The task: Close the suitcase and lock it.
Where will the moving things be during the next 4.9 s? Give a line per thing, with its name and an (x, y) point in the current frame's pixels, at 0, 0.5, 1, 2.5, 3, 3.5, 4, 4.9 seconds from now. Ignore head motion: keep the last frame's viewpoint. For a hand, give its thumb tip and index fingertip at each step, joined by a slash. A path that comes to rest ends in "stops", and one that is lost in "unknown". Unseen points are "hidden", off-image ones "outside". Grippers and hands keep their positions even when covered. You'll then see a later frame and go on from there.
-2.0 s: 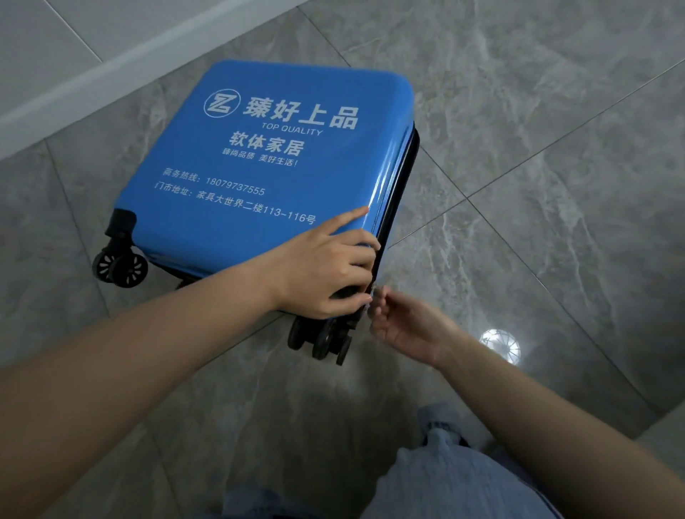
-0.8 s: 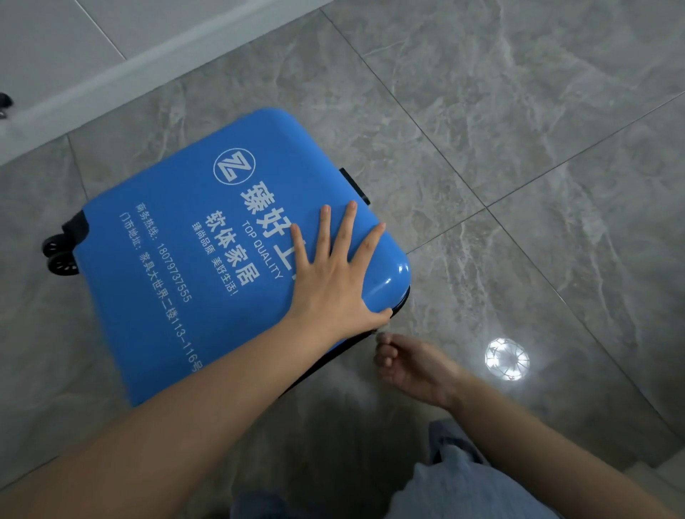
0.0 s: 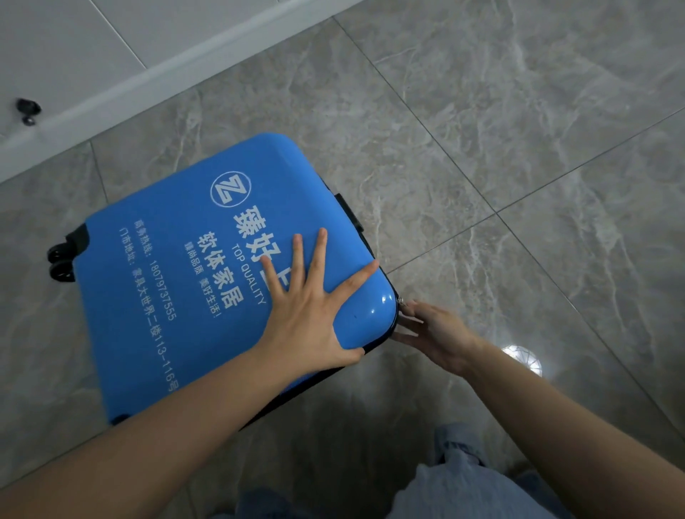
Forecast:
blue hard-shell suitcase: (233, 278) (263, 222) (268, 219) (265, 234) (266, 230) (270, 224) (269, 224) (264, 283)
left hand: (365, 352)/(369, 257) (335, 313)/(331, 271) (349, 313)/(341, 221) (319, 346)/(322, 267) (315, 345)/(324, 263) (324, 336)/(334, 254) (325, 335)/(332, 251) (255, 485)/(298, 320)
right hand: (401, 307)/(398, 308) (335, 364)/(334, 375) (354, 342)/(357, 347) (392, 214)/(381, 209) (431, 256)/(426, 253) (369, 330)/(365, 329) (369, 311)/(357, 309) (378, 436)/(374, 431)

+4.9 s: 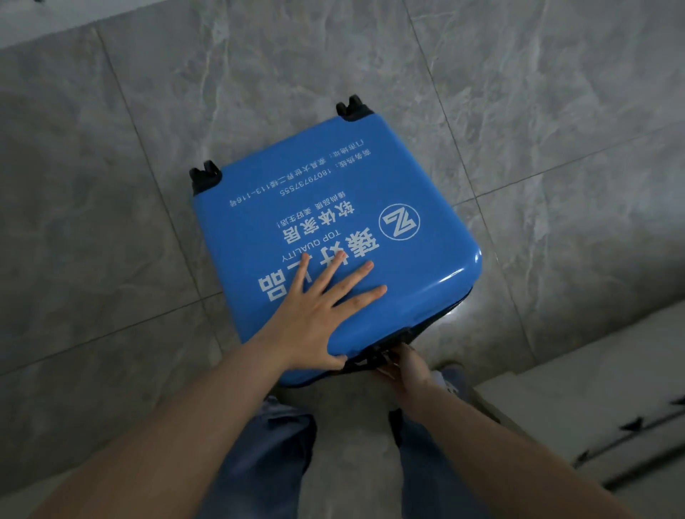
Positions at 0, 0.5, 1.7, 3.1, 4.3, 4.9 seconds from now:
blue hard-shell suitcase: (334, 246) (375, 298) (394, 302) (376, 291) (376, 298) (370, 300)
left hand: (345, 357)/(376, 283) (344, 328)/(323, 247) (386, 348)/(373, 355) (373, 320)/(374, 339) (340, 297)/(340, 324) (331, 307)/(336, 324)
right hand: (389, 340)/(382, 338) (420, 351)/(417, 339) (416, 325)/(417, 318) (418, 272)/(405, 274) (380, 284)/(382, 281) (391, 290)/(388, 289)

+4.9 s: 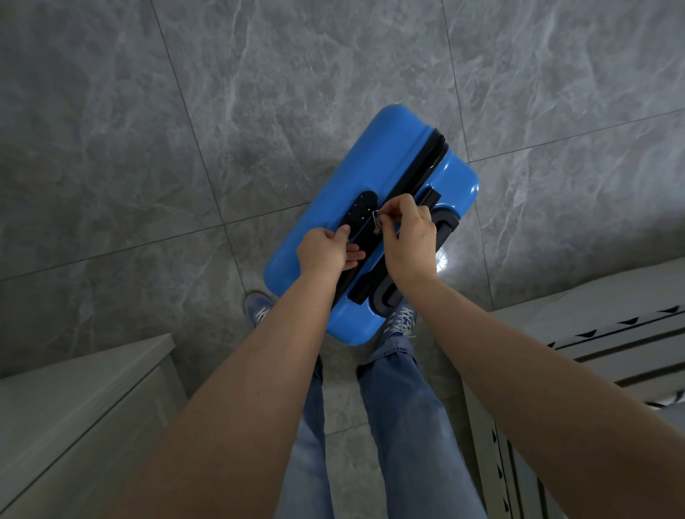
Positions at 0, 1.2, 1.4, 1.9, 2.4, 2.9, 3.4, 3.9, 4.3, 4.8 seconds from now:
blue hard-shell suitcase: (371, 223) (378, 229) (376, 229) (377, 228) (378, 228) (377, 228) (377, 228) (378, 228) stops
right hand: (387, 215)/(385, 215) (379, 234)/(383, 222) (376, 237)/(375, 231) (386, 218)/(386, 217) (392, 220)/(389, 227) (385, 226)/(387, 219) (383, 233)/(385, 235) (385, 230)/(387, 232) (384, 227)/(384, 237) (383, 231)/(386, 229)

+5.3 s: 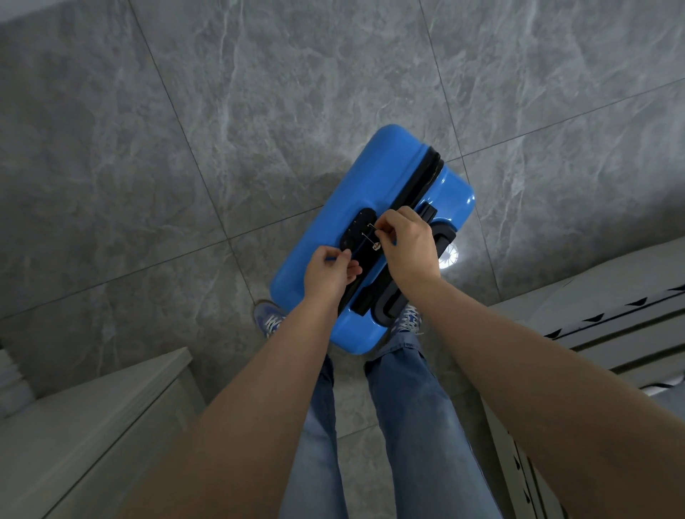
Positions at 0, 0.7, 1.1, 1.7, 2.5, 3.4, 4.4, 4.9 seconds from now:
blue hard-shell suitcase: (372, 238) (367, 239) (369, 241) (364, 243) (347, 301) (261, 488) outside outside
left hand: (346, 250)/(347, 255) (338, 247)/(341, 254) (352, 255)/(349, 258) (370, 292)/(364, 279) (359, 350)/(347, 332) outside/(269, 517) outside outside
right hand: (381, 231)/(380, 231) (378, 227)/(376, 234) (407, 245)/(408, 209) (399, 241)/(403, 210) (415, 303)/(388, 261) (312, 463)/(279, 451) outside outside

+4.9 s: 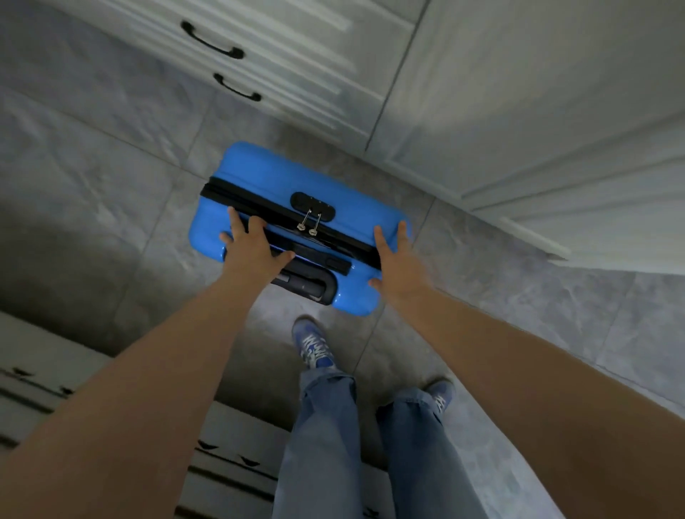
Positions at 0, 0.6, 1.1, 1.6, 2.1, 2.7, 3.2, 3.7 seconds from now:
blue hard-shell suitcase: (296, 229) (146, 212) (92, 184) outside outside outside outside outside
left hand: (291, 254)/(262, 226) (209, 262)/(153, 246) (159, 236)/(94, 213) (54, 160)/outside outside outside outside outside
right hand: (371, 278)/(378, 224) (241, 233)/(229, 172) (168, 214)/(162, 148) (58, 146)/(52, 73) outside outside outside outside

